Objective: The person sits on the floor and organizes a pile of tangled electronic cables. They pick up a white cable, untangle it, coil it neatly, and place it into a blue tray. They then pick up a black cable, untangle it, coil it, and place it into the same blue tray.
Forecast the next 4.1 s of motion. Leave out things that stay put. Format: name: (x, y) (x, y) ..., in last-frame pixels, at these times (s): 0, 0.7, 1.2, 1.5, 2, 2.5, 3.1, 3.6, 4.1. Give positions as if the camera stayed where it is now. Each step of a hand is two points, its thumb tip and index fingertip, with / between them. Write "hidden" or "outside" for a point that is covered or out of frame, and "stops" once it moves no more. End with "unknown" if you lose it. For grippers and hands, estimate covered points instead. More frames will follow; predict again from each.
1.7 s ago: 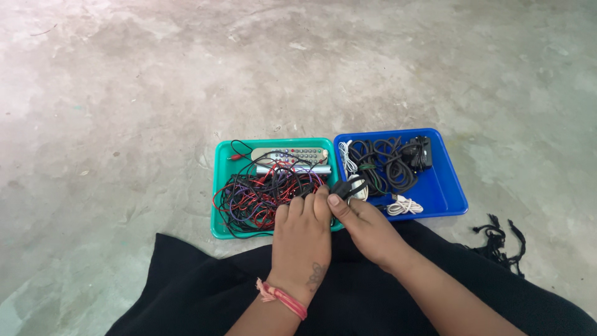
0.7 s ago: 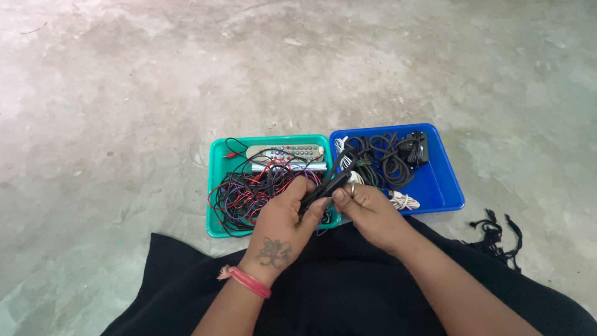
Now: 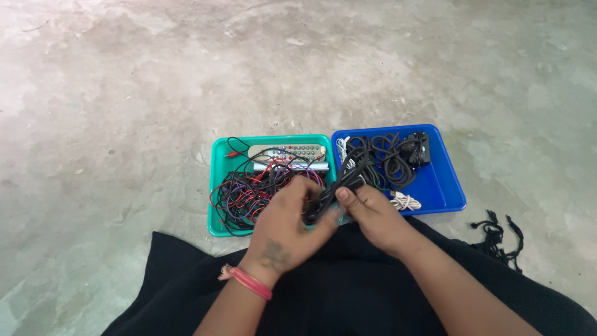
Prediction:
black neckband earphones: (333, 190) (327, 190) (308, 187) (312, 187) (311, 189) (311, 190) (314, 192) stops
left hand: (336, 214)/(315, 196) (326, 205)/(326, 188) (310, 195)/(301, 179) (318, 195)/(307, 180) (307, 183)/(318, 181) (317, 187)/(313, 182) (318, 195)/(324, 178) (329, 200)/(334, 196) (319, 192)/(326, 189)
right hand: (341, 191)/(337, 211) (331, 208)/(334, 224) (326, 222)/(321, 207) (328, 214)/(332, 194) (328, 214)/(331, 194) (324, 223)/(320, 189) (326, 223)/(326, 197) (328, 219)/(331, 200) (330, 210)/(329, 188)

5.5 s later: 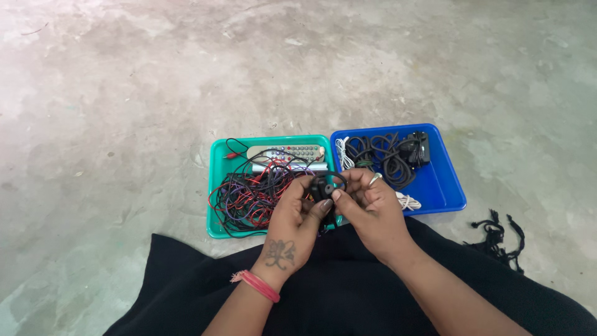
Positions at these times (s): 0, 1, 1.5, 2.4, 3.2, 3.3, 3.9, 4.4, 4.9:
black neckband earphones: (322, 192) (325, 194) (319, 195) (331, 201) (317, 188) (317, 188) (313, 190) (320, 192) (327, 186)
left hand: (330, 205)/(327, 184) (331, 204)/(332, 185) (322, 202)/(325, 181) (333, 205)/(335, 183) (318, 190)/(317, 176) (318, 191)/(317, 177) (318, 194)/(315, 180) (307, 187)/(304, 173) (305, 179)/(316, 175)
right hand: (336, 196)/(336, 181) (338, 200)/(347, 189) (336, 204)/(330, 192) (352, 183)/(338, 186) (323, 216)/(325, 184) (323, 216)/(327, 187) (319, 215)/(323, 193) (324, 211)/(325, 178) (328, 204)/(330, 180)

